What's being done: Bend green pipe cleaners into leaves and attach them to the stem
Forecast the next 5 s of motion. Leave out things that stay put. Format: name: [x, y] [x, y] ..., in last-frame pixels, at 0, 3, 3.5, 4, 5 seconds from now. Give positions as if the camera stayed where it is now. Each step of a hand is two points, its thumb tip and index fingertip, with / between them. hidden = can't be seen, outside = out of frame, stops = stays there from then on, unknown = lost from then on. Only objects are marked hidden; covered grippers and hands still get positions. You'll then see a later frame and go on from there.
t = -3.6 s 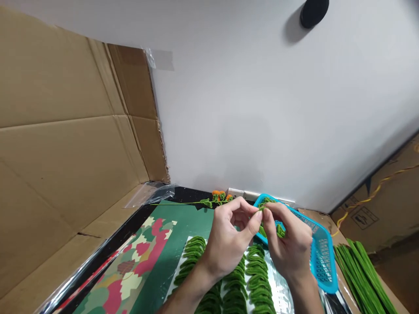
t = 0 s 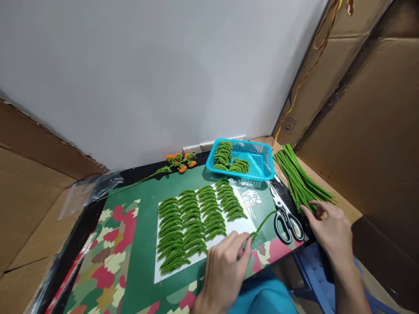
long green pipe cleaner: hidden [244, 141] [246, 131] [200, 94] [157, 114]
left hand: [246, 237]/[252, 239] [174, 175]/[184, 175] [174, 170]/[188, 172] [157, 154]/[174, 168] [167, 154]/[174, 159]

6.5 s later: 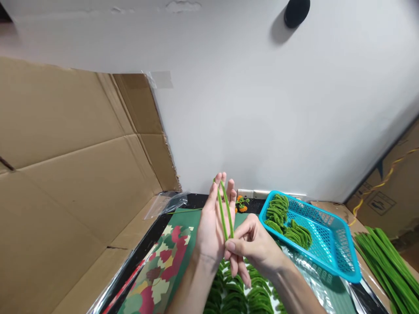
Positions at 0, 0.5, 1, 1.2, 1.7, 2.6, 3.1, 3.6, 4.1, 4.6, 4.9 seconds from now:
long green pipe cleaner: [226, 209] [232, 202] [226, 204] [218, 207] [196, 211] [196, 211] [224, 198] [256, 216] [252, 210] [253, 208] [258, 209]
left hand: [217, 183]/[220, 174] [225, 183]/[234, 184] [215, 181]/[233, 190] [201, 179]/[220, 192] [182, 185]/[190, 196] [173, 185]/[191, 195] [197, 179]/[213, 187] [261, 224]/[264, 215] [260, 209]/[257, 224] [256, 203]/[257, 222] [259, 204]/[260, 225]
right hand: [225, 246]/[225, 263] [232, 234]/[230, 249] [226, 239]/[227, 254] [223, 243]/[226, 255] [210, 242]/[215, 235] [218, 234]/[218, 245] [251, 203]/[250, 210] [268, 217]/[270, 224] [287, 201]/[287, 196] [292, 216]/[290, 197] [265, 209]/[263, 219]

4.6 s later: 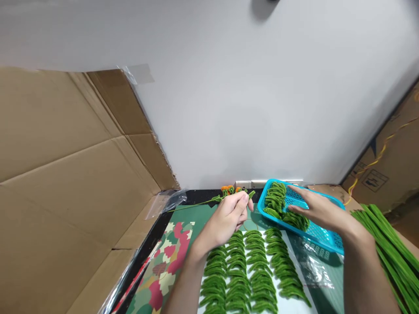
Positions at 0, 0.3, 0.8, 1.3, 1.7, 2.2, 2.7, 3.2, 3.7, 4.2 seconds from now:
long green pipe cleaner: [247, 199] [252, 199] [244, 221] [250, 212] [259, 206] [275, 196] stops
left hand: [250, 194]/[252, 211] [252, 195]/[255, 214] [255, 198]/[264, 222] [258, 200]/[259, 221] [256, 192]/[260, 221] [267, 196]/[259, 218] [253, 188]/[254, 208] [252, 193]/[245, 207] [249, 190]/[240, 208] [249, 189]/[240, 205]
right hand: [288, 202]/[286, 184] [259, 199]/[258, 208] [255, 202]/[265, 219] [255, 201]/[265, 219] [271, 186]/[280, 206] [291, 180]/[301, 202] [298, 180]/[307, 201] [296, 187]/[304, 206] [298, 191]/[301, 205] [300, 191]/[305, 205]

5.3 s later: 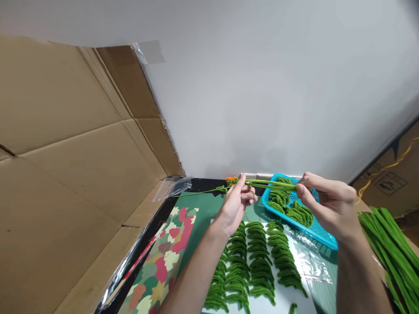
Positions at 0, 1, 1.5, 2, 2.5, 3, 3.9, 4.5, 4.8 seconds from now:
long green pipe cleaner: [272, 184] [269, 188] [269, 187] [270, 188] [270, 189] [269, 184] [251, 184] [268, 192] [275, 209]
left hand: [250, 173]/[243, 190] [248, 179]/[240, 190] [251, 174]/[244, 193] [250, 176]/[243, 194] [251, 179]/[241, 192] [251, 175]/[246, 189] [250, 171]/[260, 183] [278, 178]/[273, 185] [300, 203]/[289, 199]
right hand: [297, 187]/[305, 203] [292, 192]/[303, 207] [292, 191]/[304, 207] [292, 193]/[304, 206] [293, 194]/[307, 208] [293, 190]/[307, 204] [269, 213]/[278, 226] [312, 289]/[309, 294] [328, 308]/[321, 310]

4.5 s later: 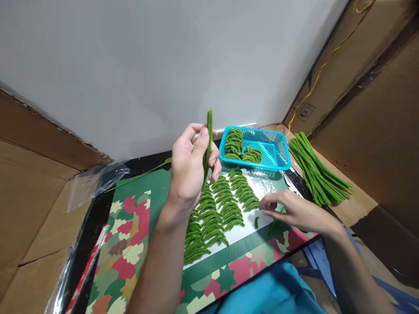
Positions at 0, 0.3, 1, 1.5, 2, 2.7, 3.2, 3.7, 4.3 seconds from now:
long green pipe cleaner: [209, 147] [223, 163] [232, 156] [249, 160] [253, 153] [208, 141] [197, 141] [202, 134] [206, 143]
left hand: [215, 125]/[214, 137] [244, 148]/[235, 149] [240, 158]/[236, 159] [259, 148]/[252, 154] [243, 137]/[246, 148] [198, 133]/[198, 142] [186, 131]/[191, 153] [194, 130]/[198, 147] [204, 141]/[204, 155]
right hand: [264, 211]/[263, 215] [275, 216]/[271, 220] [255, 219]/[252, 224] [248, 187]/[242, 181] [269, 156]/[265, 157] [219, 148]/[211, 140] [217, 144]/[205, 141] [214, 131]/[214, 138] [211, 151]/[205, 160]

